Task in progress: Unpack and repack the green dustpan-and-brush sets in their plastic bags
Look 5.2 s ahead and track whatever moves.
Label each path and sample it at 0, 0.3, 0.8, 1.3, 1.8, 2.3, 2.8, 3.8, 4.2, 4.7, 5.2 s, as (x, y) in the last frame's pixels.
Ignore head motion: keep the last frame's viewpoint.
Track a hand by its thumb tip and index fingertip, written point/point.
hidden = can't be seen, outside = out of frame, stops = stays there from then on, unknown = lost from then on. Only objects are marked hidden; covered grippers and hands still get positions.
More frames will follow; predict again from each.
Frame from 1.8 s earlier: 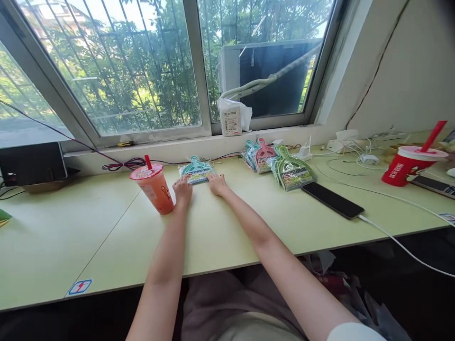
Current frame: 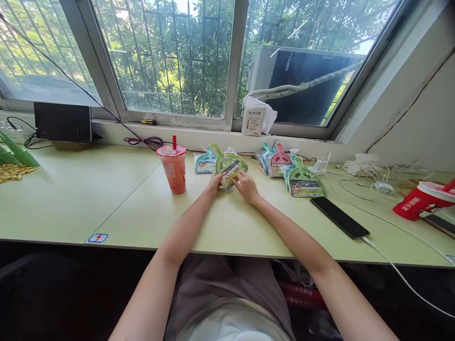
green dustpan: (229, 167) (231, 166) (240, 168) (243, 174) (243, 182) (248, 171) (261, 169) (228, 166) (250, 169) (244, 178) (227, 177)
green brush with grey bristles: (230, 169) (232, 168) (241, 170) (245, 175) (245, 183) (250, 172) (263, 170) (231, 169) (253, 169) (248, 181) (262, 178)
clear plastic bag: (230, 166) (233, 164) (241, 167) (242, 175) (240, 184) (239, 167) (203, 152) (197, 161) stops
printed label card: (232, 174) (234, 172) (243, 175) (251, 178) (251, 184) (255, 174) (267, 170) (262, 185) (275, 180) stops
left hand: (228, 174)/(226, 171) (225, 170)/(225, 169) (231, 170)/(233, 170) (214, 162)/(219, 165) (227, 169)/(225, 172) (234, 173)/(235, 177) (207, 165)/(204, 163) (220, 162)/(218, 162) (250, 176)/(247, 167) (247, 167)/(246, 163) (215, 162)/(213, 171)
right hand: (234, 177)/(233, 176) (239, 176)/(240, 180) (244, 173)/(249, 172) (250, 177)/(253, 173) (251, 183)/(251, 178) (256, 174)/(260, 170) (268, 172)/(272, 171) (260, 175)/(264, 162) (244, 176)/(248, 168) (245, 170)/(247, 173) (255, 164)/(258, 173)

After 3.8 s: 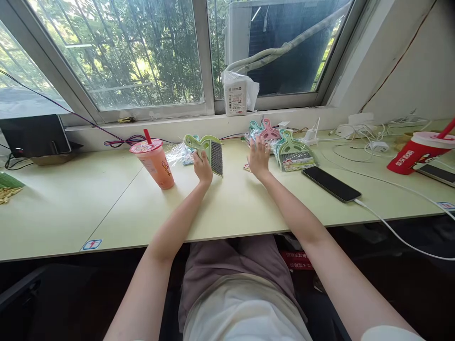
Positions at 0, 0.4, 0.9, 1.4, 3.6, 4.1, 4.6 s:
green dustpan: (208, 153) (231, 152) (226, 163) (211, 165) (228, 178) (220, 168) (212, 159)
green brush with grey bristles: (213, 155) (234, 151) (231, 164) (245, 160) (228, 178) (221, 169) (214, 161)
printed label card: (249, 167) (259, 159) (259, 159) (259, 159) (259, 159) (255, 162) (244, 168)
left hand: (201, 150)/(201, 151) (232, 159)/(229, 150) (228, 151)/(228, 146) (198, 151)/(198, 161) (226, 163)/(219, 170) unknown
right hand: (247, 156)/(249, 142) (229, 160)/(232, 151) (227, 154)/(231, 156) (236, 146)/(242, 154) (225, 165)/(228, 164) (258, 160)/(259, 157) (248, 167)/(251, 163)

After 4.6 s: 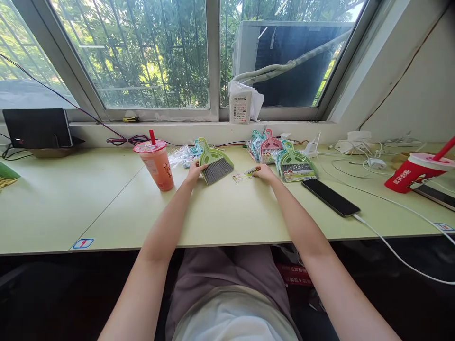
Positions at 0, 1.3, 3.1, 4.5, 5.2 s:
green dustpan: (214, 164) (225, 159) hidden (245, 159) (241, 162)
green brush with grey bristles: (215, 166) (226, 161) hidden (247, 160) (243, 163)
clear plastic bag: (180, 156) (180, 156) (191, 155) (198, 177) (211, 178)
printed label card: (245, 174) (229, 164) hidden (250, 160) (247, 163)
left hand: (209, 165)/(206, 162) (219, 168)/(213, 159) (201, 159)/(202, 170) (220, 178)/(220, 171) (226, 190)/(220, 181)
right hand: (249, 174)/(252, 170) (239, 161)/(243, 158) unknown

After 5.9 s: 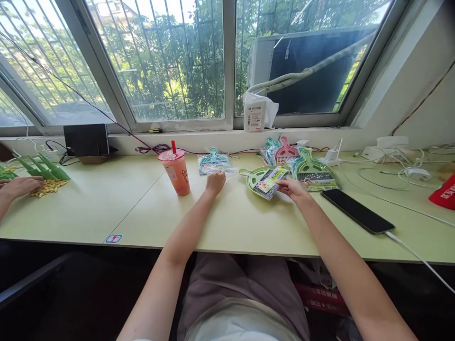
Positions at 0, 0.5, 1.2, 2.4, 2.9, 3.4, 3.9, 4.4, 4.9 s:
green dustpan: (265, 181) (258, 178) (253, 174) (260, 165) (256, 165) (258, 167) (257, 166) (258, 163) (261, 161)
green brush with grey bristles: (267, 181) (260, 178) (254, 175) (262, 167) (257, 168) (260, 169) (259, 168) (259, 164) (262, 163)
clear plastic bag: (220, 170) (230, 156) (244, 152) (261, 159) (256, 162) (259, 165) (258, 164) (258, 162) (261, 161)
printed label card: (272, 180) (263, 178) (258, 177) (266, 171) (260, 173) (263, 178) (263, 175) (262, 171) (265, 170)
left hand: (224, 175)/(224, 179) (226, 171)/(230, 171) (242, 177)/(243, 177) (257, 178)/(260, 174) (254, 177)/(251, 173) (259, 181)/(256, 176) (257, 181)/(253, 174) (260, 181)/(257, 175) (257, 171)/(255, 170)
right hand: (275, 182)/(279, 177) (268, 181)/(268, 177) (260, 180)/(262, 177) (265, 176)/(271, 175) (267, 172)/(268, 174) (269, 172)/(273, 172) (269, 172)/(272, 170) (267, 175)/(274, 166) (267, 175)/(275, 165)

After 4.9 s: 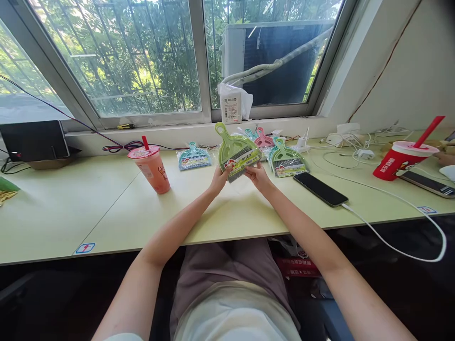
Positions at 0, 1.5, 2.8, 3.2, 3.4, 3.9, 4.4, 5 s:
green dustpan: (237, 153) (237, 159) (223, 156) (225, 162) (226, 165) (231, 162) (232, 169) (240, 165)
green brush with grey bristles: (238, 155) (238, 161) (224, 158) (226, 164) (227, 167) (231, 163) (232, 171) (240, 167)
clear plastic bag: (237, 153) (238, 161) (226, 158) (226, 165) (227, 168) (231, 163) (232, 171) (239, 167)
printed label card: (242, 162) (241, 166) (226, 163) (226, 169) (227, 171) (234, 168) (234, 176) (241, 171)
left hand: (234, 164)/(232, 163) (236, 171)/(234, 165) (216, 167)/(214, 161) (217, 171)/(218, 170) (219, 171)/(223, 174) (225, 177)/(227, 174) (226, 183)/(227, 181) (236, 182)/(230, 160)
right hand: (244, 167)/(251, 157) (243, 169)/(247, 160) (251, 164)/(250, 158) (243, 168)/(241, 167) (244, 167)/(243, 168) (248, 163)/(247, 163) (246, 172)/(244, 167) (253, 168)/(253, 164)

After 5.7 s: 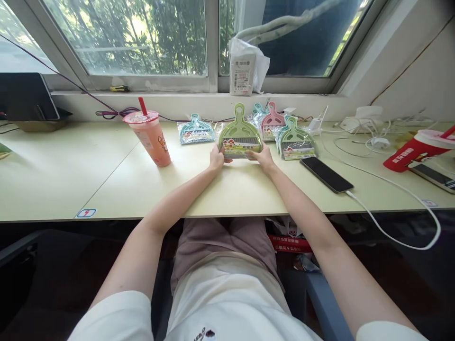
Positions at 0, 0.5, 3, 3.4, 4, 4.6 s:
green dustpan: (240, 138) (239, 139) (192, 131) stops
green brush with grey bristles: (240, 140) (239, 141) (191, 133) stops
clear plastic bag: (238, 138) (238, 139) (191, 132) stops
printed label card: (240, 147) (239, 147) (191, 137) stops
green dustpan set in plastic bag: (296, 143) (296, 143) (296, 143) (296, 143) (296, 138) (224, 120)
left hand: (223, 147)/(225, 143) (224, 146)/(224, 146) (212, 148)/(217, 150) (214, 150)/(218, 154) (214, 152)/(219, 157) (213, 133)/(218, 138)

